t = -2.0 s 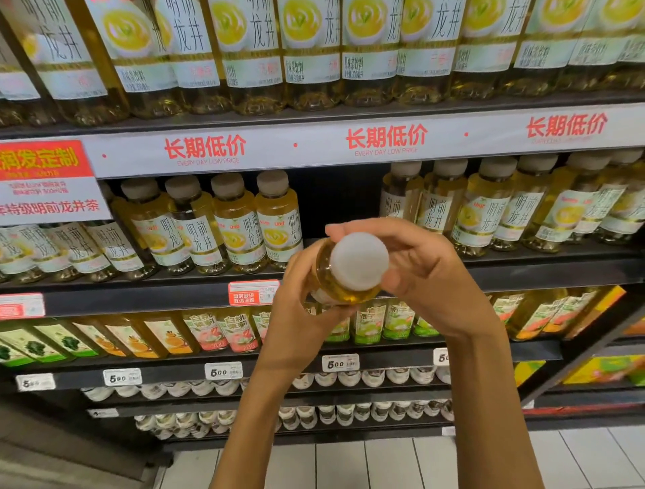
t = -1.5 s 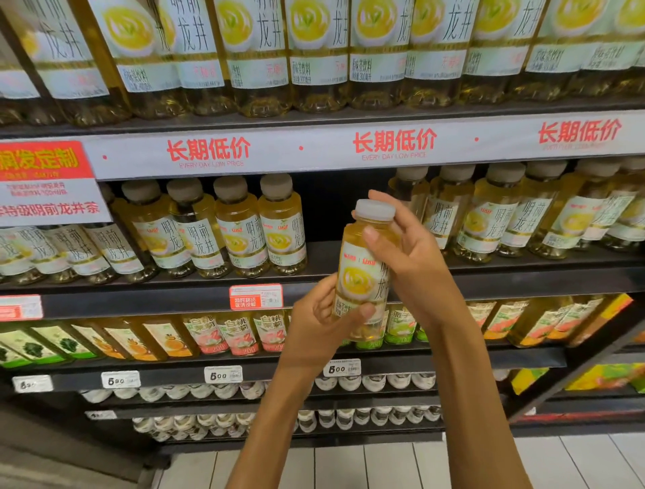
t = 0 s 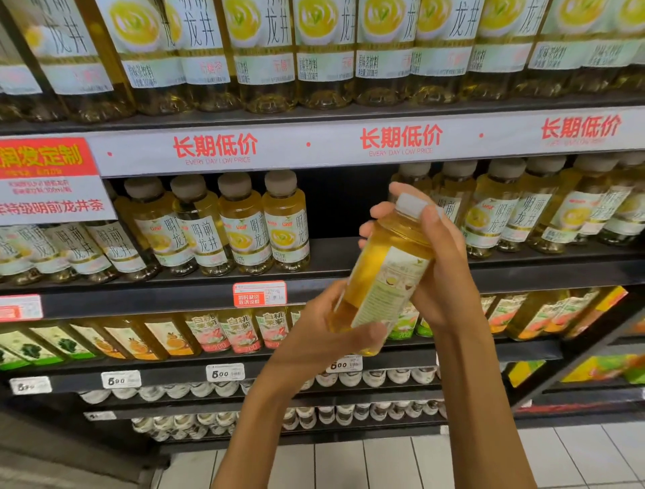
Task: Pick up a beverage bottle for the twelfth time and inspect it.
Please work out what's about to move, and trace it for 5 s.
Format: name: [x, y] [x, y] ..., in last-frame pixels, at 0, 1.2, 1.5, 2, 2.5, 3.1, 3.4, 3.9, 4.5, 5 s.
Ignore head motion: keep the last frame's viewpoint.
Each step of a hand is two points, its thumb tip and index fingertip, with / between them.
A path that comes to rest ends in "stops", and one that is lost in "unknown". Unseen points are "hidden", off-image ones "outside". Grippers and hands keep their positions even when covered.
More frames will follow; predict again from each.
green tea bottle with white cap: [384, 276] [377, 281] [387, 287] [383, 293] [372, 283] [389, 279] [384, 289] [373, 293] [381, 286] [379, 295]
left hand: [398, 333]/[384, 287] [393, 332]/[396, 293] [389, 295]/[411, 305] [384, 295]/[415, 319] [389, 336]/[370, 285] [396, 334]/[377, 273] [383, 285]/[395, 293] [341, 272]/[376, 287] [348, 268]/[375, 287] [349, 270]/[383, 292]
right hand: [412, 199]/[387, 185] [398, 210]/[375, 189] [405, 207]/[368, 221] [390, 223]/[359, 234] [384, 240]/[365, 193] [401, 250]/[379, 210] [391, 218]/[369, 211] [374, 217]/[367, 206] [395, 203]/[378, 203] [384, 206]/[376, 202]

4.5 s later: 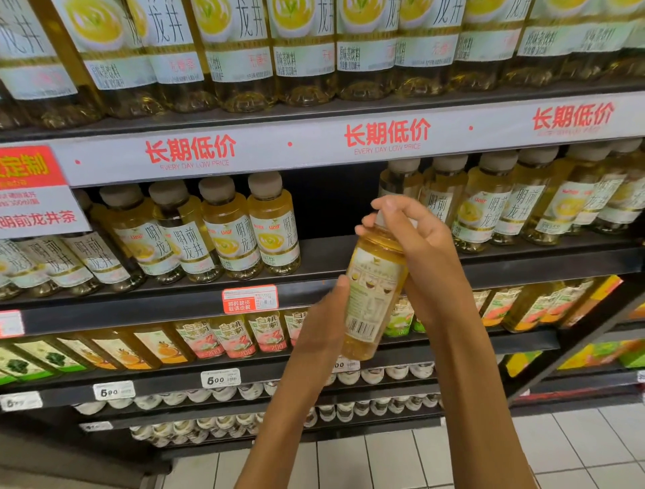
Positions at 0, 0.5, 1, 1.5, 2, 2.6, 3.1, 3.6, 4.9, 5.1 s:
green tea bottle with white cap: [373, 288] [371, 298] [371, 297] [371, 285] [376, 290] [360, 275] [357, 278] [349, 296] [363, 303] [353, 309]
left hand: [339, 270]/[367, 289] [340, 273]/[375, 294] [346, 276]/[396, 306] [343, 266]/[414, 303] [366, 272]/[425, 294] [374, 315]/[371, 287] [380, 333]/[364, 278] [367, 326]/[340, 263] [332, 289]/[361, 303] [325, 287]/[357, 307]
right hand: [384, 204]/[367, 203] [372, 206]/[365, 202] [370, 208]/[352, 207] [363, 196]/[338, 200] [348, 215]/[335, 230] [377, 189]/[349, 186] [348, 232]/[332, 201] [358, 314]/[337, 255] [372, 225]/[354, 222] [369, 226]/[348, 222]

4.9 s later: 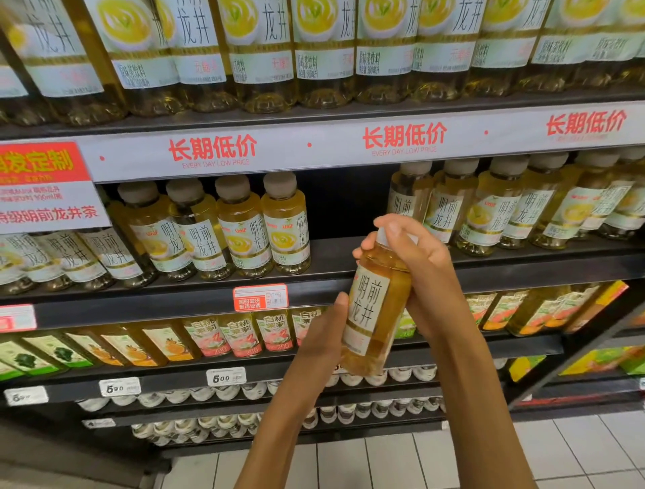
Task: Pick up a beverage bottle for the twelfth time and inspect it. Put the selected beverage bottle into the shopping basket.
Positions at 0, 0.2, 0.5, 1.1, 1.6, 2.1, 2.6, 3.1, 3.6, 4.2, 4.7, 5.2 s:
green tea bottle with white cap: [376, 302] [366, 308] [378, 319] [371, 307] [440, 324] [487, 302] outside hidden hidden hidden hidden hidden
left hand: [344, 288]/[372, 303] [337, 286]/[369, 307] [351, 300]/[398, 327] [343, 293]/[387, 311] [404, 309]/[419, 311] [449, 280]/[462, 284] outside unknown
right hand: [388, 225]/[368, 222] [385, 227]/[362, 223] [389, 224]/[375, 234] [388, 225]/[362, 226] [488, 269]/[486, 274] [541, 246]/[536, 247] unknown

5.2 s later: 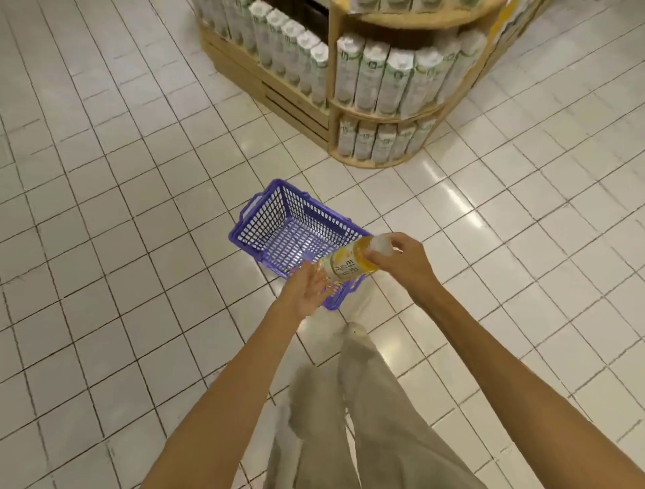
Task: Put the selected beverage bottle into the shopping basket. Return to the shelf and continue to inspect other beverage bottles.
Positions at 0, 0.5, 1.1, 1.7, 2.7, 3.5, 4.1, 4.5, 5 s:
green tea bottle with white cap: [353, 259] [333, 261] [331, 272] [318, 243] hidden hidden hidden hidden hidden
left hand: [316, 264]/[331, 263] [311, 269]/[314, 272] [314, 274]/[316, 277] [296, 239]/[295, 238] outside unknown
right hand: [362, 253]/[373, 241] [332, 262]/[342, 253] [330, 274]/[334, 265] [335, 240]/[336, 237] outside unknown

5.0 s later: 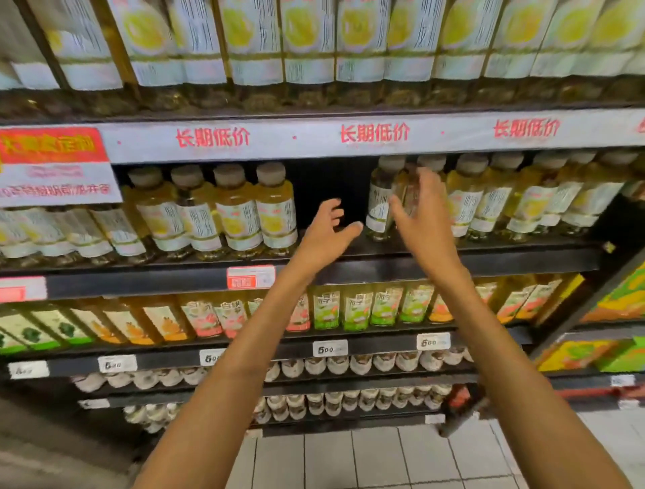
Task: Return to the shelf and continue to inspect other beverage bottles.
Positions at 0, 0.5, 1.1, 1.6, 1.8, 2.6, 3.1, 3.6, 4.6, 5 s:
green tea bottle with white cap: [383, 199] [379, 204] [362, 249] [395, 291] [393, 299] [394, 272] [404, 269] [410, 280] [412, 274] [414, 279]
left hand: [359, 223]/[339, 201] [388, 229]/[372, 212] [374, 259]/[362, 249] [390, 292]/[402, 293] [377, 295]/[399, 298] [371, 264]/[400, 277] [382, 264]/[406, 269] [387, 266]/[413, 286] [396, 271]/[413, 280] [392, 264]/[431, 285]
right hand: [391, 196]/[404, 179] [381, 184]/[391, 198] [379, 194]/[373, 191] [415, 235]/[398, 224] [411, 240]/[394, 231] [420, 210]/[398, 199] [421, 211]/[404, 198] [426, 216]/[409, 201] [425, 211]/[407, 201] [425, 214]/[402, 204]

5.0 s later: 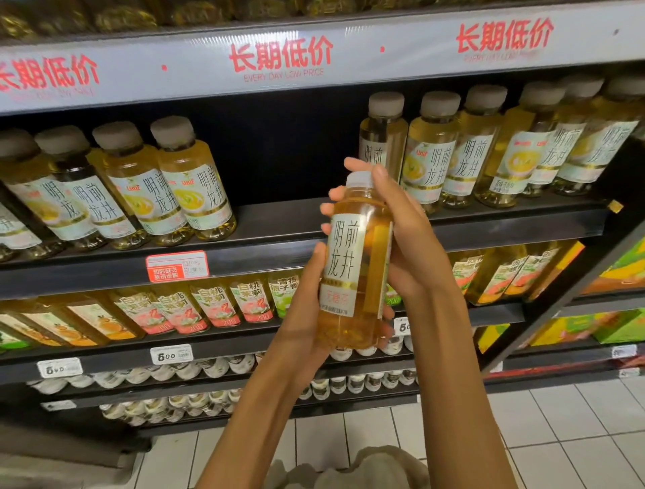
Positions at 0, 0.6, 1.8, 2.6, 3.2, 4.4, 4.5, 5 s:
green tea bottle with white cap: [356, 262] [359, 253] [324, 171] [316, 163] stops
green tea bottle with white cap: [382, 139] [382, 139] [382, 139] [374, 157] [374, 204] [358, 243] [363, 249] [368, 244]
left hand: [328, 243]/[386, 267] [339, 239]/[372, 238] [330, 198]/[325, 181] [316, 193]/[280, 166] [394, 264]/[368, 203] [319, 246]/[368, 248] [325, 251]/[374, 256] [331, 248]/[386, 257]
right hand: [369, 173]/[340, 162] [384, 164]/[356, 158] [317, 131]/[309, 110] [362, 130]/[375, 150] [375, 143]/[381, 106] [405, 164]/[380, 146] [402, 161]/[366, 147] [410, 163]/[381, 146]

